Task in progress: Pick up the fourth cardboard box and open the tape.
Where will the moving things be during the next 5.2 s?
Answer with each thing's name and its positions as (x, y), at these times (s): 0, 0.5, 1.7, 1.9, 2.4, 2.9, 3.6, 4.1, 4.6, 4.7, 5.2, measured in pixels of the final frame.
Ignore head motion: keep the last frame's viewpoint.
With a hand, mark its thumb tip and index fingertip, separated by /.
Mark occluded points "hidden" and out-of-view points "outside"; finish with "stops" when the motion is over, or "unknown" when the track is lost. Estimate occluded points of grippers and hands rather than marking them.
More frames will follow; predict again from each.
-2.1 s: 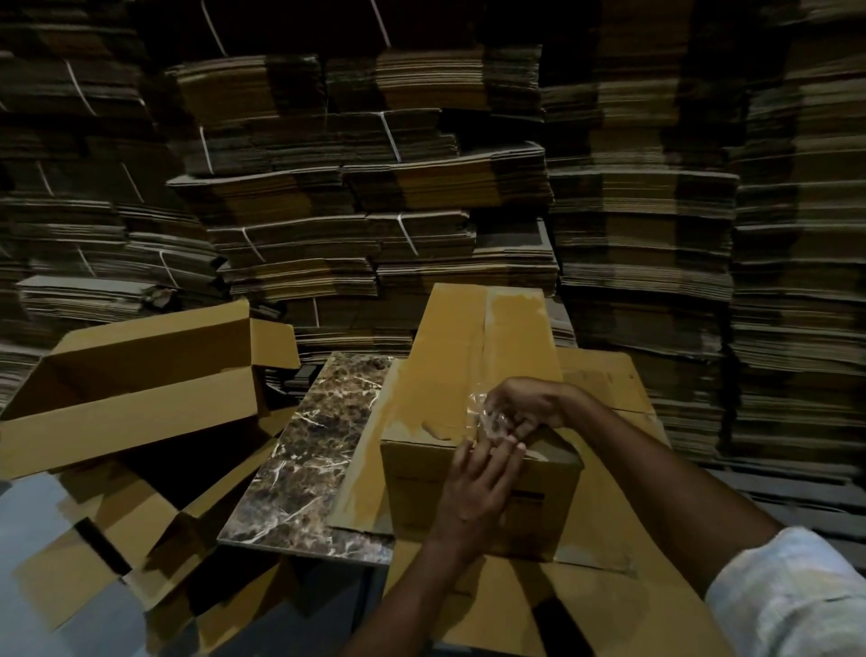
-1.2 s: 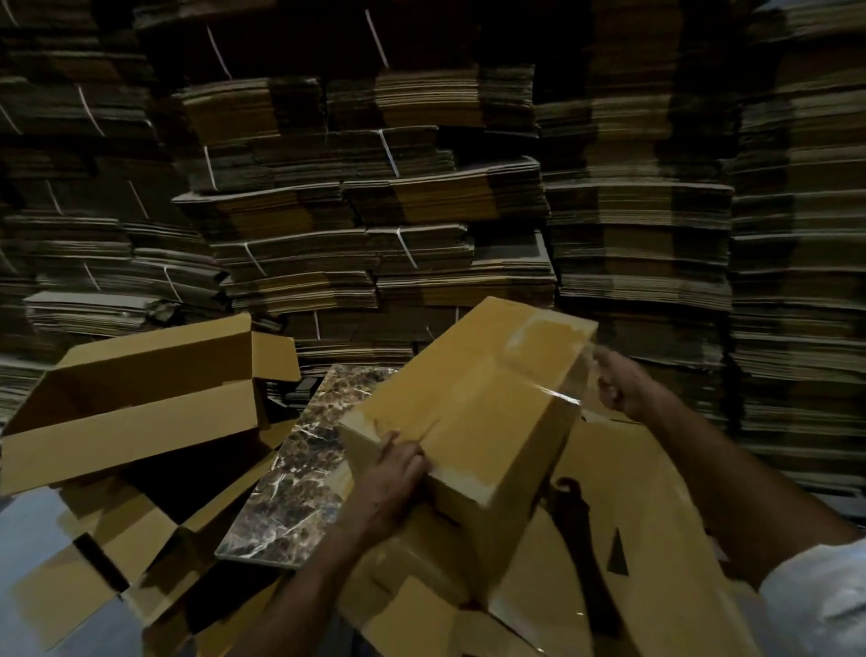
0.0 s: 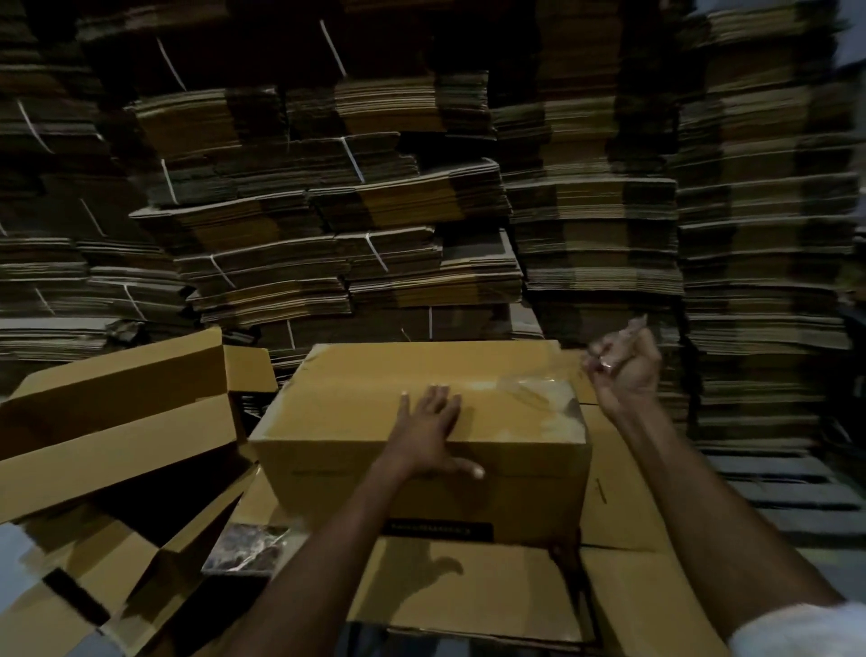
brown Crompton cardboard box: (426, 436) (420, 436) (420, 436) (420, 436) (420, 436) (420, 436) (489, 407) (499, 398) stops
long strip of clear tape: (555, 377) (543, 386) (555, 389) (563, 391) (569, 390) (563, 385) (565, 419) (549, 419) (560, 429) stops
left hand: (482, 468)/(457, 388) (527, 398)/(526, 389) (560, 388)/(564, 382) (562, 389)/(563, 390) (557, 380)/(555, 381) (546, 369)/(550, 378) (517, 444)/(524, 403) (491, 447)/(504, 423) (504, 462)/(503, 453) (501, 462)/(505, 459) (494, 477)/(504, 469)
right hand: (636, 320)/(616, 336) (544, 380)/(536, 369) (554, 390)/(553, 390) (566, 391)/(565, 395) (589, 395)/(607, 382) (568, 376)/(558, 371) (572, 452)/(561, 423) (548, 434)/(548, 420) (563, 435)/(563, 436) (568, 437)/(561, 437) (539, 449)/(558, 434)

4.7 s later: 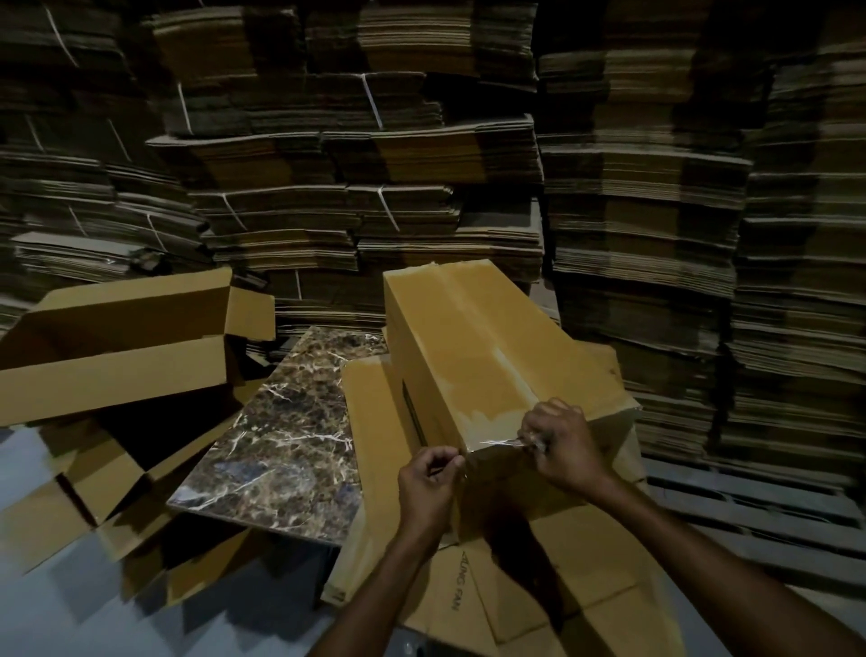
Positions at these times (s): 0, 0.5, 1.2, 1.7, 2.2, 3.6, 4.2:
long strip of clear tape: (533, 440) (527, 435) (526, 440) (516, 425) (503, 440) hidden hidden
short strip of clear tape: (490, 444) (486, 447) (492, 443) (488, 435) (479, 448) (465, 471) (513, 493)
left hand: (458, 460)/(462, 458) (448, 473)/(457, 470) (477, 444)/(476, 445) (470, 434)/(475, 425) (454, 471)/(467, 454) (434, 481)/(437, 457) (529, 524)/(526, 514)
right hand: (539, 445)/(528, 445) (501, 455)/(525, 442) (519, 449)/(517, 433) (509, 434)/(511, 423) (508, 443)/(502, 436) (494, 466)/(500, 443) (484, 458)/(500, 446)

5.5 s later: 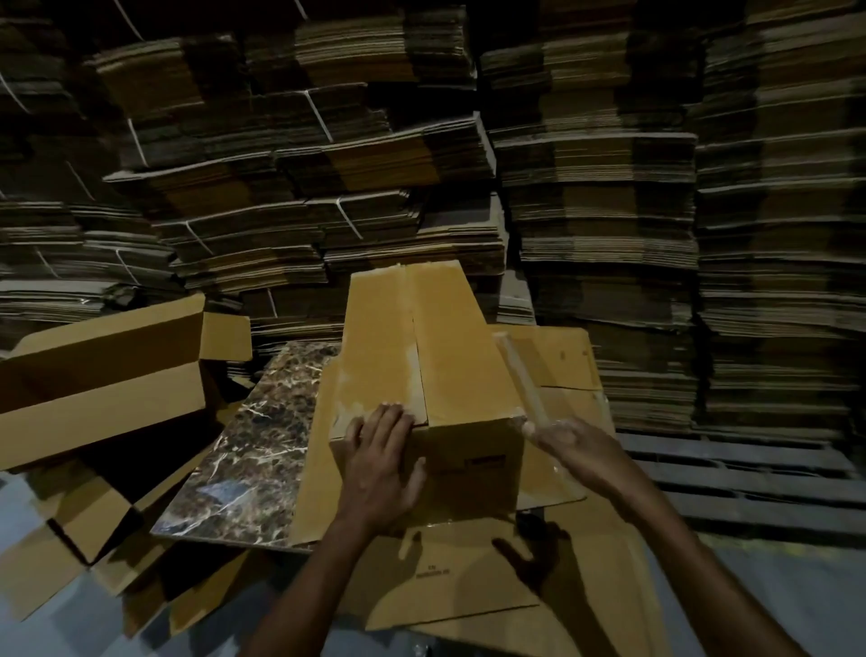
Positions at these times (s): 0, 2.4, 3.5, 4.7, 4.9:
brown Crompton cardboard box: (422, 393) (410, 468) (367, 425) (400, 402) (400, 406)
left hand: (423, 459)/(410, 416) outside (378, 457)/(344, 415) (344, 339)/(341, 342) (251, 377)/(244, 372)
right hand: (525, 427)/(535, 436) outside (434, 466)/(480, 401) (556, 413)/(635, 393) (550, 419)/(547, 405)

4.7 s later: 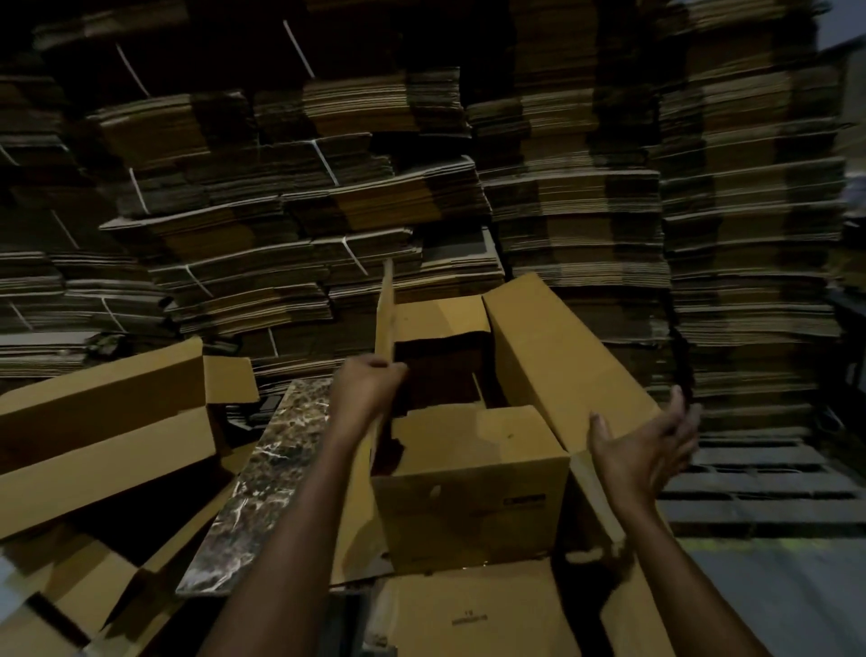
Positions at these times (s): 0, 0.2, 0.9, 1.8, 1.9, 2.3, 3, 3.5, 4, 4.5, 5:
brown Crompton cardboard box: (467, 420) (462, 425) (452, 439) (452, 448) (451, 456) (440, 454) (452, 443) (446, 445) (464, 460) (416, 419) (434, 446)
left hand: (401, 365)/(396, 369) (305, 410)/(296, 406) (451, 410)/(433, 392) (477, 504)/(482, 492) (468, 520)/(471, 513) (300, 496)/(328, 482) (388, 500)/(393, 478) (386, 524)/(391, 508) (441, 424)/(419, 392) (431, 260)/(436, 284) (449, 319)/(436, 316)
right hand: (601, 420)/(673, 395) (592, 428)/(586, 415) (555, 408)/(543, 429) (574, 441)/(556, 419) (571, 440)/(544, 379) (520, 475)/(511, 455) (481, 413)/(508, 409) (590, 402)/(613, 396) (616, 404)/(614, 408) (622, 426)/(620, 416) (701, 510)/(654, 493)

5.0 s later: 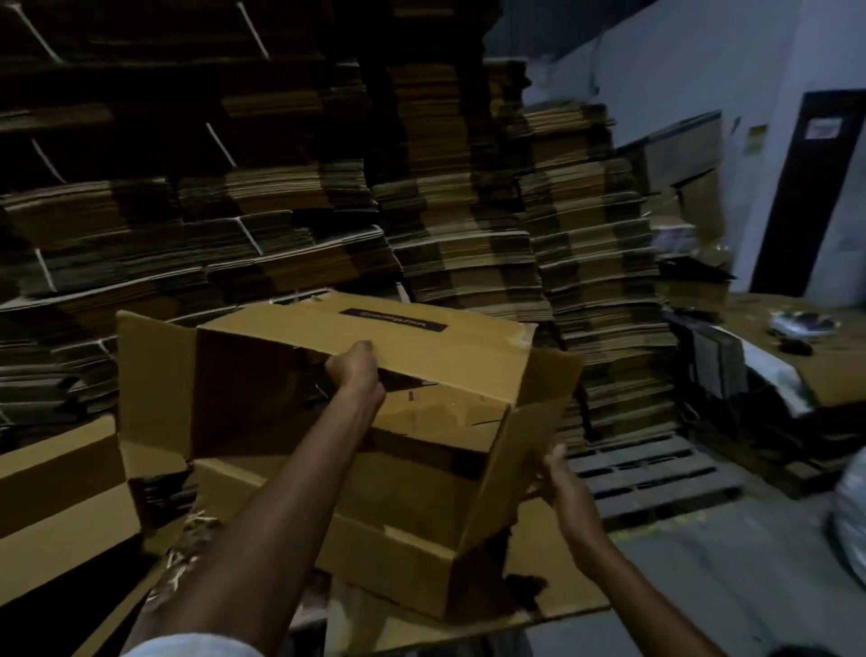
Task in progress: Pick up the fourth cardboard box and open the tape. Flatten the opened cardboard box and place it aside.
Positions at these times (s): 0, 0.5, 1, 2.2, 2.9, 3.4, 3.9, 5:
brown Crompton cardboard box: (372, 433) (440, 438) (479, 438) (456, 405) (461, 478) (450, 493) (452, 501) (511, 498)
left hand: (374, 345)/(364, 345) (399, 420)/(407, 416) (481, 465)/(461, 464) (391, 525)/(404, 489) (387, 593)/(411, 570) (402, 617)/(402, 570) outside/(405, 603) (147, 653)/outside
right hand: (550, 441)/(533, 449) (625, 453)/(599, 469) (650, 513)/(625, 500) (637, 434)/(628, 422) (615, 536)/(598, 534) (575, 576)/(583, 590) (574, 593)/(590, 627) (225, 595)/(228, 599)

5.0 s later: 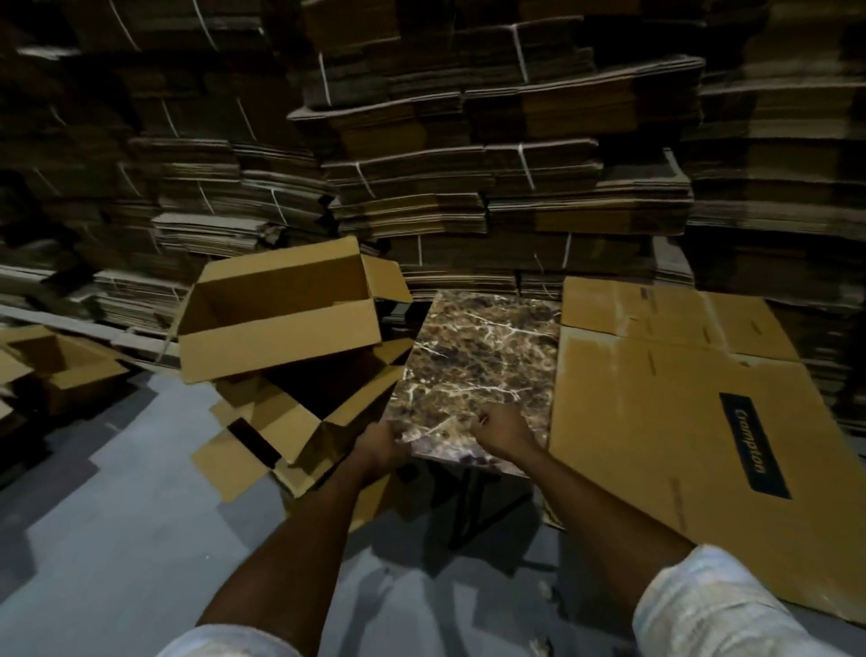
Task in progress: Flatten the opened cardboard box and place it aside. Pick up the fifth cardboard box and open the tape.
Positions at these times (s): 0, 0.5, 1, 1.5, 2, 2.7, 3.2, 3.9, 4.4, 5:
brown taped cardboard box: (281, 309) (281, 309) (293, 313) (311, 265) (445, 218) (584, 331) (579, 331) (604, 331) (606, 329) (650, 326)
left hand: (416, 448)/(410, 449) (314, 320)/(309, 324) (231, 310)/(262, 327) (217, 267)/(245, 288) (397, 210)/(395, 196) (574, 340)/(558, 324) (505, 312)/(484, 313) (506, 323)/(512, 325) (507, 318)/(509, 316) (568, 327)/(570, 323)
right hand: (476, 431)/(480, 436) (357, 336)/(363, 326) (322, 323)/(323, 310) (312, 253)/(314, 238) (491, 274)/(489, 272) (661, 381)/(678, 394) (588, 335)/(623, 320) (583, 343)/(598, 327) (558, 382)/(578, 319) (659, 370)/(660, 321)

